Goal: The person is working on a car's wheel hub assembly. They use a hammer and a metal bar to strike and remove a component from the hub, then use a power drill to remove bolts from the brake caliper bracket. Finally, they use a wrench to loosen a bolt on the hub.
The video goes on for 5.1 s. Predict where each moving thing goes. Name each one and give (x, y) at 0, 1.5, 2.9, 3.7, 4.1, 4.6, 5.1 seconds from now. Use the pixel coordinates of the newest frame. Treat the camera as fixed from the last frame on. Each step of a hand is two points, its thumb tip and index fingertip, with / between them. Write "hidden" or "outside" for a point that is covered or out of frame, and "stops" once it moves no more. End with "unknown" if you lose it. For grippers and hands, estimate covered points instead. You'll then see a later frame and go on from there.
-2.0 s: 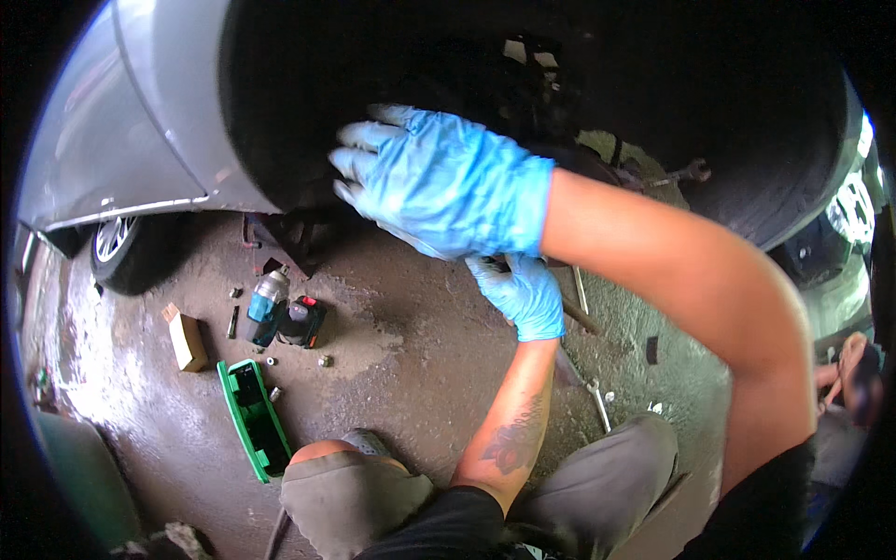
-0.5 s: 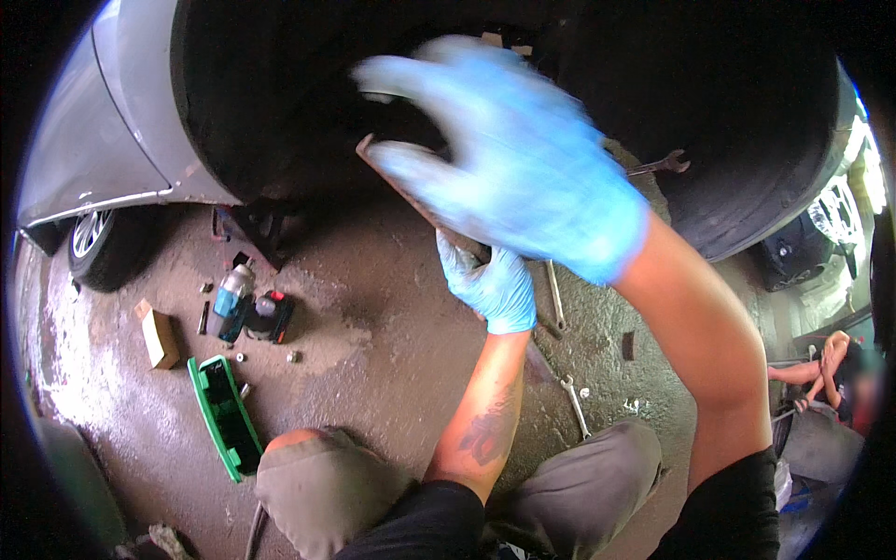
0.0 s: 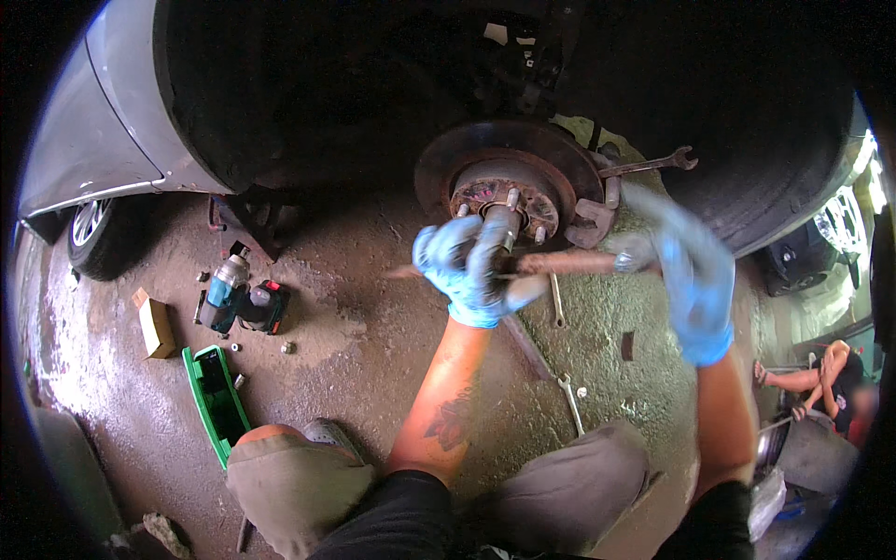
long rusty breaker bar with socket: (567, 262) (414, 191) hidden (420, 153) (528, 217) (444, 176) (523, 234)
small sledgehammer: (521, 340) (537, 335) (339, 367) stops
left hand: (535, 270)/(493, 219) (494, 231)/(413, 211) (507, 244)/(451, 221) (472, 239)/(444, 203) (474, 243)/(425, 203) (475, 232)/(454, 202) (463, 248)/(408, 212)
right hand: (652, 227)/(620, 202) (550, 324)/(557, 318) (426, 160)/(440, 140) (523, 295)/(538, 292) (541, 159)/(559, 146) (535, 339)/(541, 329) (557, 207)/(572, 199)

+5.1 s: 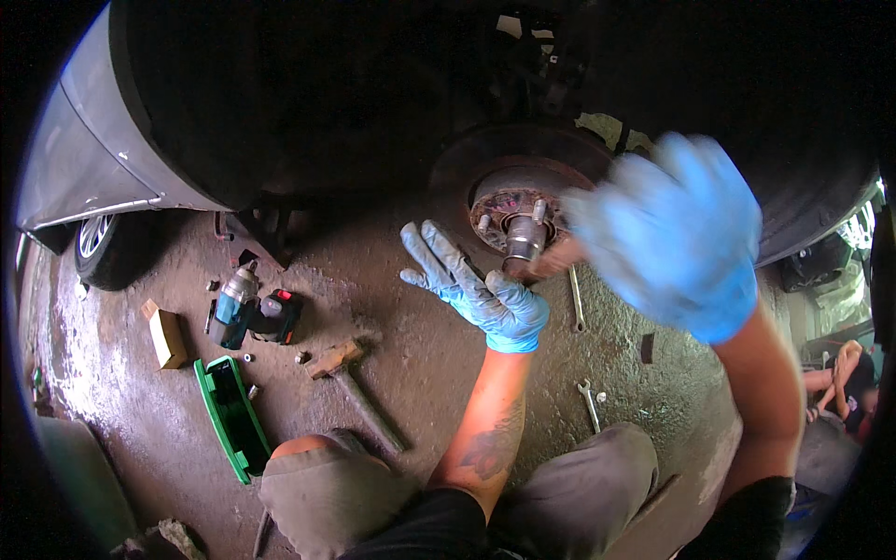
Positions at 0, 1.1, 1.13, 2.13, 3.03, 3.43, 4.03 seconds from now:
long rusty breaker bar with socket: (560, 256) (596, 250) (608, 265) (541, 252) (566, 198) (534, 208) (467, 316)
left hand: (493, 269)/(430, 225) (520, 250)/(452, 192) (520, 251)/(450, 195) (550, 255)/(486, 200) (574, 235)/(559, 228) (545, 228)/(538, 230) (521, 303)/(522, 300)
right hand: (600, 229)/(617, 219) (659, 212)/(659, 180) (690, 232)/(692, 203) (544, 207)/(547, 167) (506, 305)/(502, 296) (492, 295)/(489, 285) (546, 347)/(548, 340)

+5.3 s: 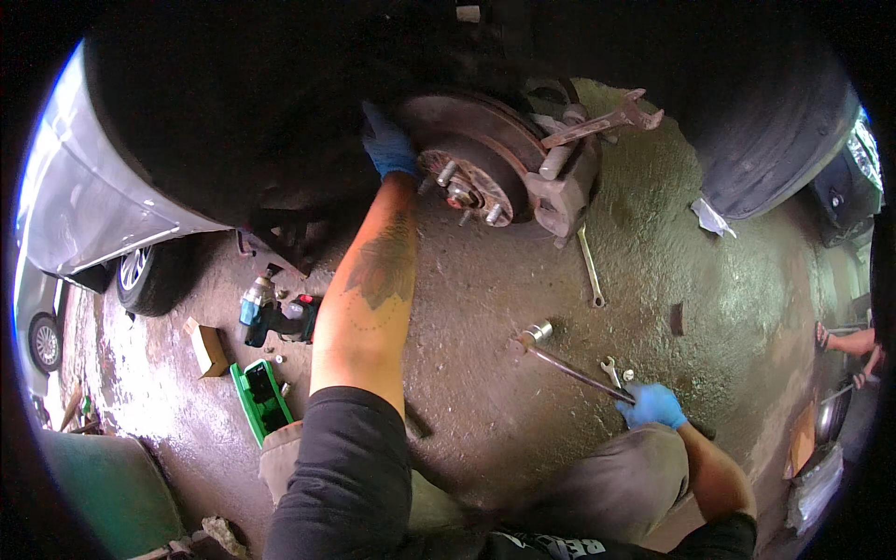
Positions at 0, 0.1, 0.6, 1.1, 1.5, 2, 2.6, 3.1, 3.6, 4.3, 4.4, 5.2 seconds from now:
long rusty breaker bar with socket: (588, 378) (585, 366) (612, 345) (615, 243) (647, 246) (642, 258) (632, 292) (621, 291) (604, 297) (577, 285) (576, 290) (561, 305)
brake disc and wheel hub assembly: (469, 158) (484, 155) (485, 160) (485, 160) (485, 160) (499, 170) (513, 168) (502, 161) (495, 164) (475, 161) stops
left hand: (364, 106)/(371, 109) (374, 105)/(384, 112) (402, 223)/(431, 250) (467, 198)/(477, 220) (457, 189)/(472, 209) (376, 110)/(373, 113) (364, 124)/(387, 140) (363, 118)/(389, 136) (353, 121)/(380, 134) (397, 222)/(430, 216) (400, 213)/(436, 215) (387, 230)/(424, 224)
right hand: (620, 405)/(625, 398) (617, 392)/(624, 383) (666, 374)/(657, 329) (706, 266)/(704, 213) (748, 261)/(781, 240) (823, 294)/(843, 281) (735, 343)/(750, 342) (709, 335)/(730, 338) (683, 345)/(699, 347) (665, 330)/(681, 330) (659, 331)/(679, 333) (634, 354)/(649, 358)

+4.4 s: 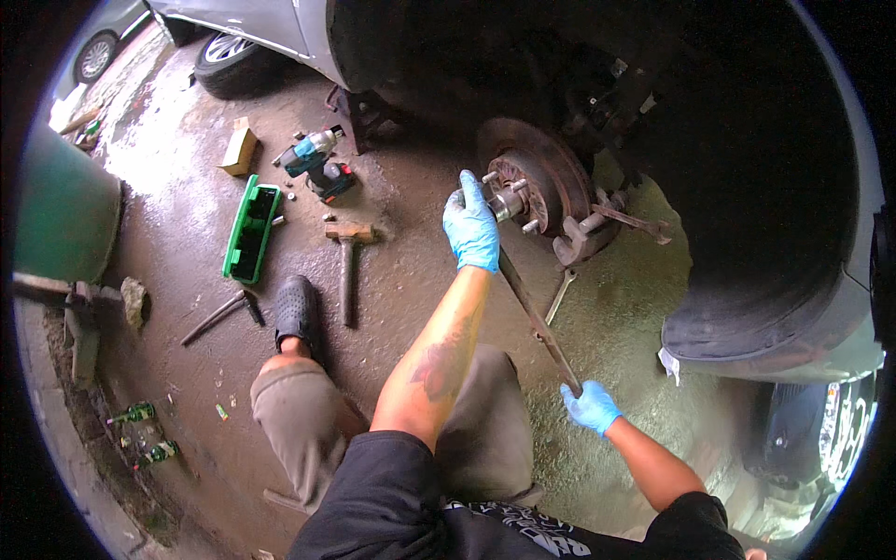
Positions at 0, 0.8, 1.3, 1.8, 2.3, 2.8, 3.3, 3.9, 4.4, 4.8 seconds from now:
long rusty breaker bar with socket: (532, 311) (516, 312) (525, 320) (517, 323) (512, 324) (540, 334) (516, 293) (530, 309) stops
left hand: (467, 171)/(487, 191) (450, 174)/(475, 190) (474, 200)/(480, 210) (475, 207)/(477, 232) (473, 211)/(476, 236) (507, 229)/(488, 254) (524, 299)/(524, 314) (554, 330)/(551, 354) (552, 329)/(552, 349) (551, 323)/(549, 346)
right hand: (564, 390)/(577, 405) (536, 391)/(543, 403) (536, 382)/(542, 393) (530, 386)/(539, 398) (528, 387)/(537, 398) (552, 383)/(561, 398) (540, 398)/(549, 403) (564, 379)/(545, 381) (568, 376)/(551, 375) (565, 376)/(549, 373)

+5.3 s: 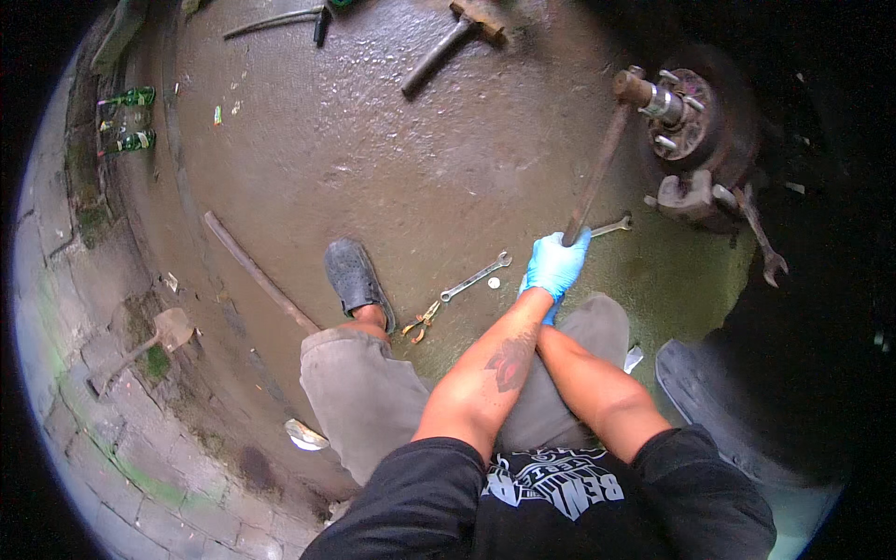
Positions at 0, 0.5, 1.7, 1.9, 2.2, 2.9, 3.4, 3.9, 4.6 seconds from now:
long rusty breaker bar with socket: (582, 210) (585, 215) (592, 210) (587, 207) (579, 206) (590, 202) (617, 258) (666, 272) (650, 234)
left hand: (590, 232)/(571, 248) (584, 234)/(573, 252) (581, 230)/(571, 249) (579, 227)/(567, 244) (580, 227)/(568, 246) (628, 66)/(616, 76) (619, 90)/(612, 101) (665, 97)/(654, 106) (664, 285)/(646, 316)
right hand: (552, 289)/(543, 275) (553, 287)/(547, 276) (549, 288)/(543, 278) (546, 283)/(540, 273) (547, 268)/(542, 260) (564, 266)/(562, 286) (602, 403)/(639, 371) (647, 429)/(671, 425) (621, 407)/(636, 411)

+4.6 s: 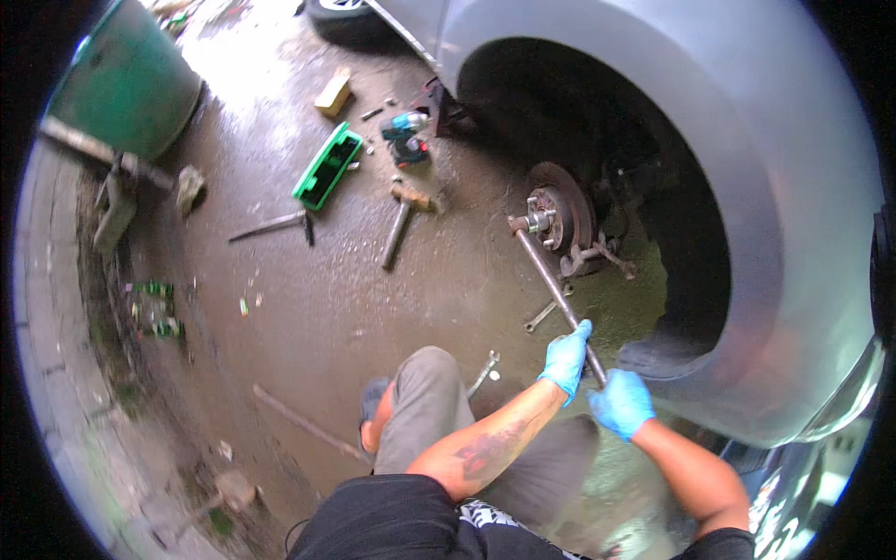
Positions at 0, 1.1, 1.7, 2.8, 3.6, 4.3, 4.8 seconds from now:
long rusty breaker bar with socket: (559, 297) (552, 319) (541, 320) (540, 317) (549, 324) (503, 396) (516, 472)
left hand: (583, 318)/(586, 341) (581, 337)/(575, 351) (571, 343)/(565, 354) (578, 337)/(571, 350) (403, 240)/(399, 262) (448, 284)/(433, 293) (450, 287)/(436, 292)
right hand: (590, 394)/(605, 394) (576, 395)/(583, 400) (568, 394)/(574, 400) (569, 395)/(574, 398) (580, 380)/(594, 390) (514, 440)/(515, 454) (492, 481)/(485, 485)

